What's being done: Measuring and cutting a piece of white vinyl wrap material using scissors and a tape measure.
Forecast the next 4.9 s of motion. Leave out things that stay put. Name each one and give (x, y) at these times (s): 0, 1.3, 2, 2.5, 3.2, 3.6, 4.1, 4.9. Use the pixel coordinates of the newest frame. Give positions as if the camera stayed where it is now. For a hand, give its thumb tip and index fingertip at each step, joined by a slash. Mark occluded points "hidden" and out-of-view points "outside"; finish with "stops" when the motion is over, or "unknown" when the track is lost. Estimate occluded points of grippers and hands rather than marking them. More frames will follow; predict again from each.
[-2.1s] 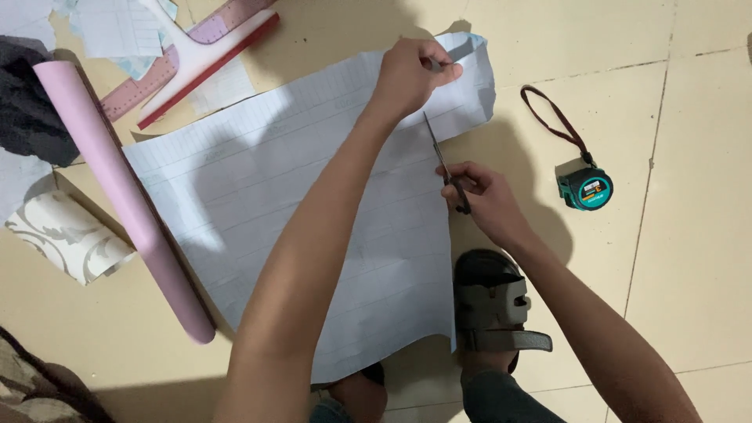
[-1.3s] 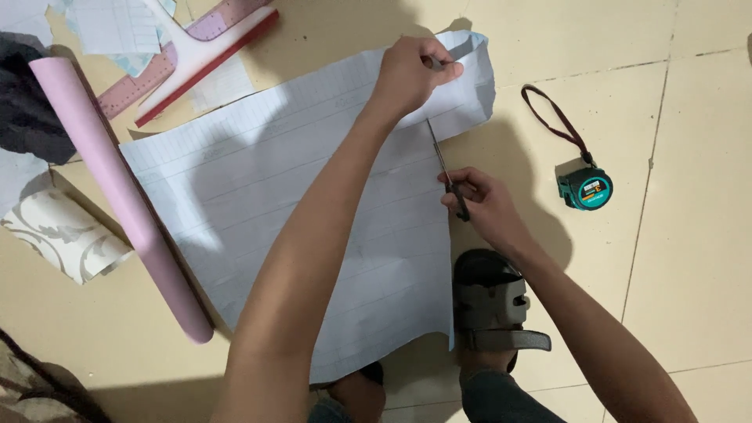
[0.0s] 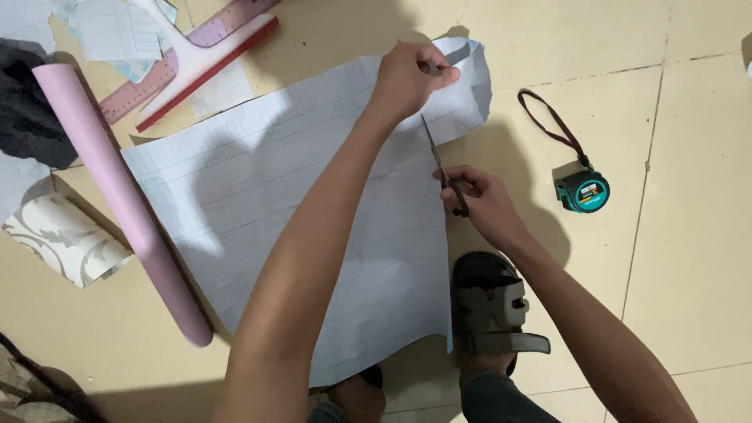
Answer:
left hand: (459, 73)/(448, 79) (459, 72)/(447, 80) (458, 73)/(448, 80) (459, 72)/(448, 79) (457, 71)/(445, 79) (458, 71)/(447, 79) (457, 71)/(447, 79) (423, 174)/(421, 141)

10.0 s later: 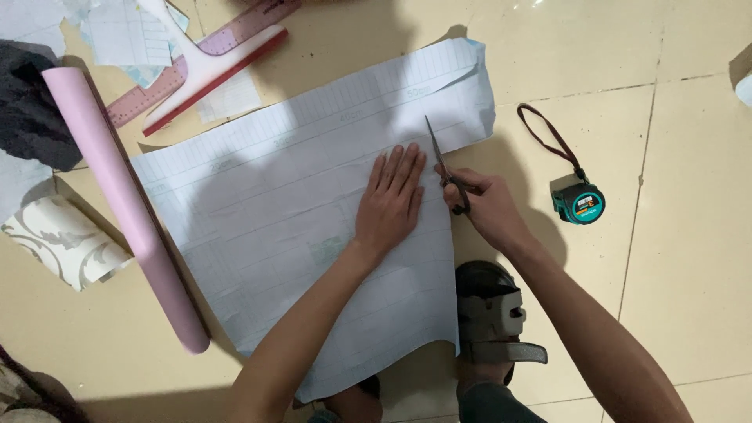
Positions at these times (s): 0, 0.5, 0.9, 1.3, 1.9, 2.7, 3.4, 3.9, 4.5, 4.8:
right hand: (438, 183)/(436, 173) (437, 178)/(433, 172) (437, 176)/(433, 170) (436, 175)/(433, 167) (436, 172)/(432, 164) (433, 171)/(433, 159) (432, 167)/(432, 157) (437, 168)/(436, 158) (440, 177)/(438, 174) (440, 180)/(438, 175)

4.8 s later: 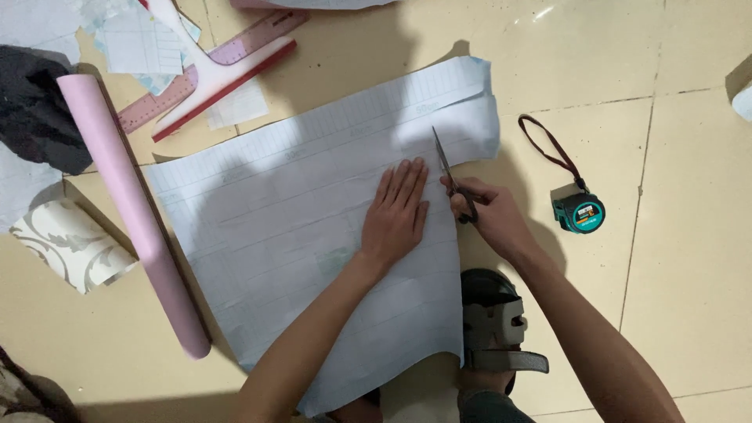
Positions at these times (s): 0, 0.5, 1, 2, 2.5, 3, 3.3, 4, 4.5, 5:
black-handled scissors: (451, 180) (449, 179) (449, 177) (448, 172) (450, 178) (448, 177) (447, 176) (446, 172) (450, 172) (457, 194)
left hand: (428, 200)/(428, 167) (427, 200)/(428, 169) (428, 201)/(428, 168) (428, 201)/(429, 169) (428, 201)/(429, 169) (429, 201)/(429, 168) (429, 201)/(429, 169) (429, 200)/(430, 168) (420, 192)/(429, 162) (464, 119)/(471, 138)

